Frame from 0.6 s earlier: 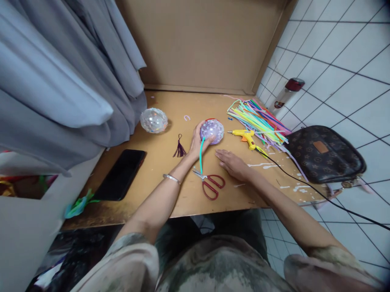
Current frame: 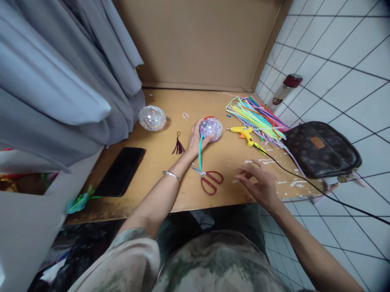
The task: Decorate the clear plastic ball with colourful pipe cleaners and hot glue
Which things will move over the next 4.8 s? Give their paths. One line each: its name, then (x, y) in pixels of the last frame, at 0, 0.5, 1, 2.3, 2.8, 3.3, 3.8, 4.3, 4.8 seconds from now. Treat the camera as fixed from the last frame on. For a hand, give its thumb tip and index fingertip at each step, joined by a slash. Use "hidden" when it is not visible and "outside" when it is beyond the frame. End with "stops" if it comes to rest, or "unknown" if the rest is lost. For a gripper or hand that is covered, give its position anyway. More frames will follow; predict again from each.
left hand: (215, 137)/(204, 119) (215, 139)/(203, 119) (209, 131)/(203, 121) (217, 144)/(205, 119) (217, 140)/(202, 118) (215, 143)/(205, 119) unknown
right hand: (240, 172)/(237, 168) (222, 125)/(222, 110) (216, 127)/(221, 118) (212, 136)/(222, 112) (212, 135)/(224, 113) (212, 137)/(216, 121) (212, 136)/(217, 121) stops

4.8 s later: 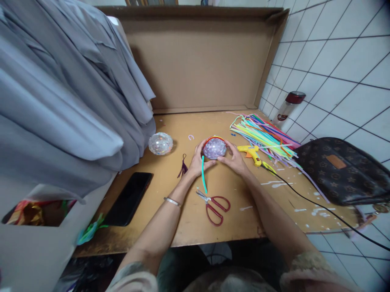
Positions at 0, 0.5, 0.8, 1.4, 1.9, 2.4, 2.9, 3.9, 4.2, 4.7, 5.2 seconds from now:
teal pipe cleaner loop: (204, 174) (203, 173) (204, 173) (204, 173) (208, 178) (216, 173) (223, 147) (226, 146) (214, 135) (215, 138) (220, 148)
left hand: (217, 163)/(206, 141) (216, 161)/(206, 140) (216, 161)/(205, 140) (216, 160)/(205, 140) (214, 161)/(215, 147) (217, 161)/(217, 145) (205, 148)/(211, 149) (215, 155)/(213, 156) (206, 148)/(205, 150) (202, 148)/(201, 147) (208, 150)/(206, 150)
right hand: (217, 158)/(222, 141) (216, 158)/(221, 141) (215, 159)/(221, 141) (219, 154)/(220, 143) (209, 166)/(209, 166) (211, 160)/(214, 166) (229, 144)/(233, 147) (229, 144)/(229, 147) (231, 143)/(232, 155) (239, 142)/(237, 134) (231, 144)/(232, 144)

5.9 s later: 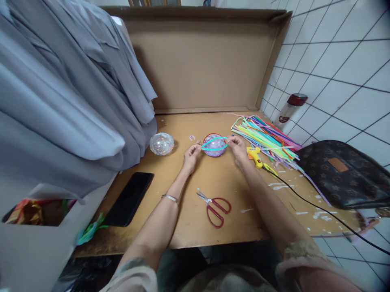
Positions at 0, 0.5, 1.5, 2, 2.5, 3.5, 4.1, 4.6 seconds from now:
teal pipe cleaner loop: (214, 144) (216, 153) (214, 156) stops
right hand: (225, 140)/(228, 143) (226, 150)/(228, 151) (224, 153)/(227, 154) (222, 153)/(224, 154) (223, 154)/(225, 156) (221, 156)/(223, 156) (222, 153)/(225, 154) (223, 153)/(224, 154)

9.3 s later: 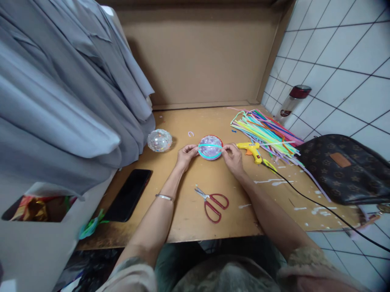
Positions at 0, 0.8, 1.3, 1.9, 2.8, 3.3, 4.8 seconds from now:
teal pipe cleaner loop: (210, 152) (211, 152) (211, 152) (212, 153) (218, 155) (217, 162) (214, 152)
left hand: (200, 148)/(196, 149) (200, 150)/(198, 149) (198, 150)/(196, 149) (198, 150)/(197, 144) (199, 149)/(198, 146) (202, 152)/(200, 152) (205, 151)/(203, 156)

